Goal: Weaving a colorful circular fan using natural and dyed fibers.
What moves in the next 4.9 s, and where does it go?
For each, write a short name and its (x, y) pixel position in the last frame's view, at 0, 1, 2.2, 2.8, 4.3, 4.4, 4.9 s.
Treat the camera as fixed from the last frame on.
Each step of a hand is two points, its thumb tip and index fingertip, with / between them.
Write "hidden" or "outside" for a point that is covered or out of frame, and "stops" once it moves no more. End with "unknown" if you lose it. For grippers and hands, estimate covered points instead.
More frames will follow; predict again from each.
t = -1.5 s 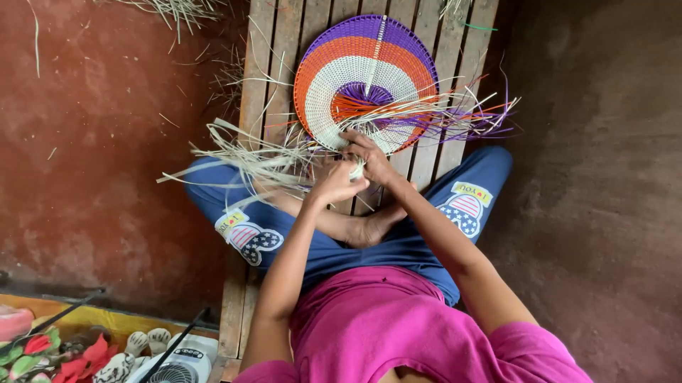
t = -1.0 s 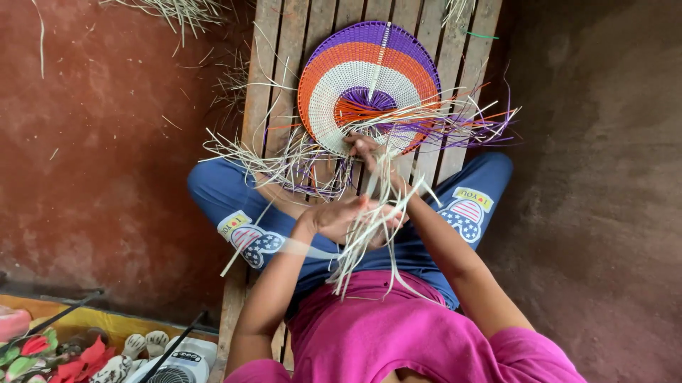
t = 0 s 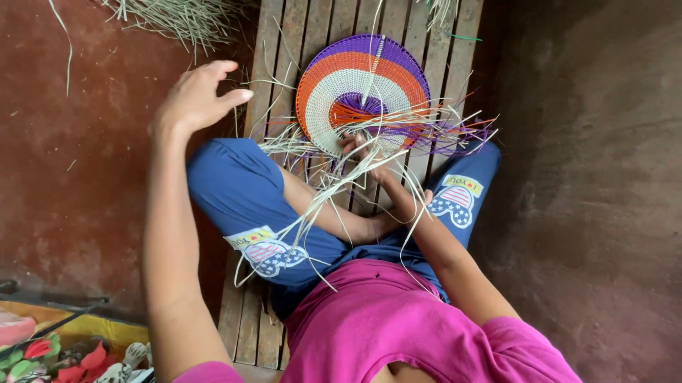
round purple, orange and white woven fan with loose fiber ends: (363, 100) (354, 96) (347, 94) (345, 89) (344, 85) (346, 90) (336, 80)
left hand: (246, 93)/(234, 64) (362, 167)/(341, 126) (344, 137)/(345, 122) (365, 133)/(360, 106) (370, 133)/(360, 105) (362, 135)/(360, 115) (233, 57)/(277, 80)
right hand: (358, 134)/(341, 138) (349, 120)/(340, 131) (343, 139)/(356, 100) (380, 99)/(375, 71) (349, 129)/(357, 86) (358, 108)/(359, 88) (361, 111)/(362, 91)

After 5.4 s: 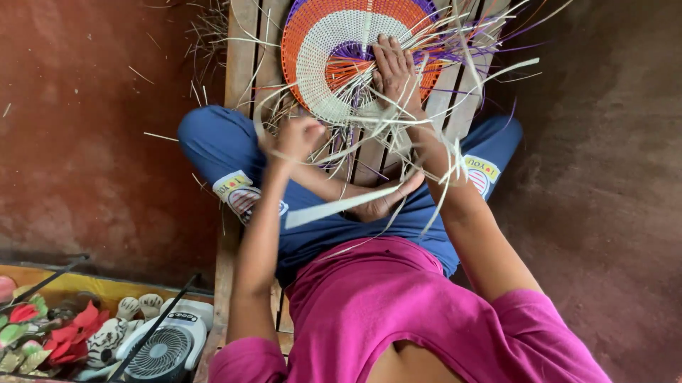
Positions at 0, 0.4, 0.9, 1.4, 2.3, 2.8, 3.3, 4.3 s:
round purple, orange and white woven fan with loose fiber ends: (360, 53) (359, 54) (358, 58) (357, 56) (358, 53) (354, 41) (354, 42) (358, 56)
left hand: (322, 127)/(322, 127) (342, 136)/(346, 130) (348, 138)/(349, 130) (347, 136)/(346, 125) (353, 128)/(345, 104) (374, 129)/(348, 81) (372, 129)/(348, 79) (357, 132)/(350, 89)
right hand: (373, 72)/(374, 45) (366, 88)/(363, 81) (358, 93)/(351, 87) (350, 94)/(351, 94) (363, 79)/(357, 82) (360, 68)/(357, 63) (420, 7)/(411, 4) (385, 138)/(377, 124)

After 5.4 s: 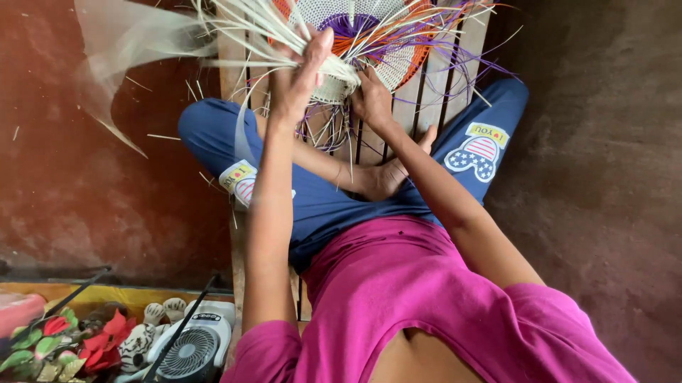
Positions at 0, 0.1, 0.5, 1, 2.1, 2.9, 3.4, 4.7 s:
left hand: (330, 47)/(326, 53) (343, 89)/(334, 33) (361, 95)/(350, 77) (360, 115)/(356, 78) (322, 105)/(305, 94) (373, 122)/(360, 82) (375, 122)/(363, 81) (330, 80)/(331, 87)
right hand: (359, 92)/(354, 87) (357, 93)/(356, 87) (360, 78)/(358, 78) (361, 87)/(357, 88) (337, 92)/(354, 76) (503, 34)/(470, 50) (630, 40)/(607, 54) (366, 87)/(362, 89)

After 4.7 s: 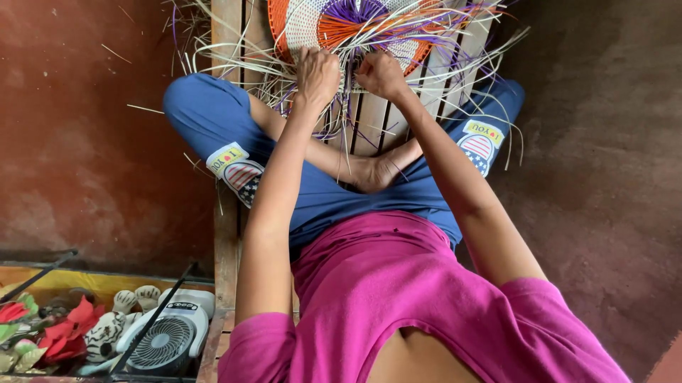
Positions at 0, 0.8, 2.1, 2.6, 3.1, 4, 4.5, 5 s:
left hand: (329, 65)/(329, 73) (344, 75)/(339, 86) (349, 100)/(349, 96) (353, 67)/(345, 63) (322, 70)/(317, 77) (316, 69)/(316, 77) (356, 72)/(360, 75) (347, 59)/(334, 75)
right hand: (366, 76)/(362, 77) (358, 74)/(367, 79) (344, 79)/(353, 81) (358, 79)/(361, 84) (369, 78)/(370, 83) (386, 78)/(381, 79) (379, 75)/(385, 68) unknown

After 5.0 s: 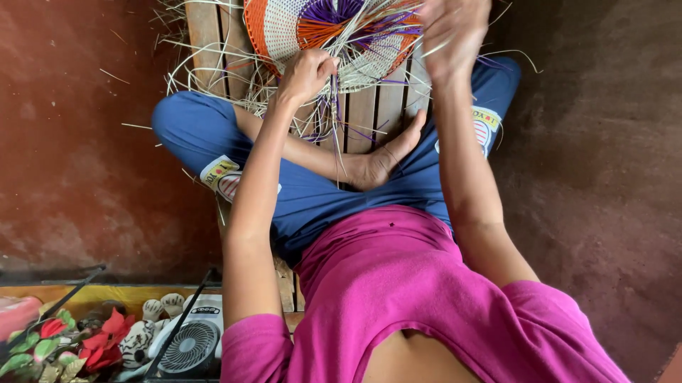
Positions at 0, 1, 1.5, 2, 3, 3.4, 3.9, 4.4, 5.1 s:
left hand: (331, 60)/(320, 78) (337, 63)/(334, 71) (335, 63)/(334, 69) (332, 61)/(329, 68) (301, 42)/(301, 54) (332, 52)/(327, 56) (334, 43)/(323, 47) (330, 42)/(318, 44) (328, 59)/(317, 69)

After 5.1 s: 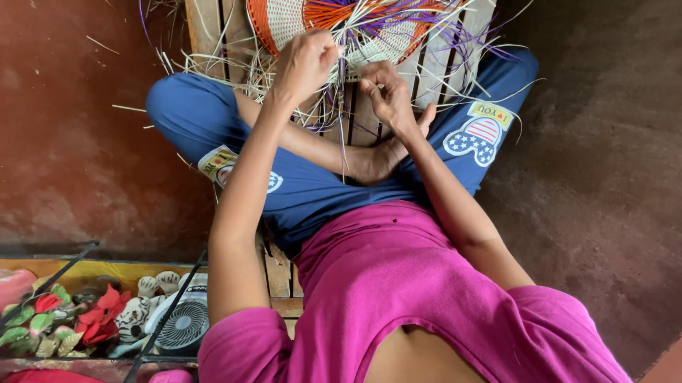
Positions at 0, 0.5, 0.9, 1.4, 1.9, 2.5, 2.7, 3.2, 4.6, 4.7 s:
round purple, orange and white woven fan with loose fiber ends: (339, 19) (344, 24) (342, 26) (343, 28) stops
left hand: (337, 49)/(325, 60) (343, 101)/(333, 108) (343, 117)/(339, 116) (340, 127)/(339, 132) (336, 130)/(336, 137) (338, 54)/(345, 52) (342, 65)/(325, 77) (327, 68)/(326, 75) (350, 83)/(333, 76) (349, 82)/(332, 75)
right hand: (363, 80)/(365, 91) (341, 126)/(341, 127) (356, 83)/(354, 84) (358, 83)/(341, 78) (353, 93)/(340, 88) (352, 103)/(341, 89) (351, 102)/(343, 90) (352, 102)/(342, 91) (358, 72)/(367, 74) (369, 77)/(370, 81)

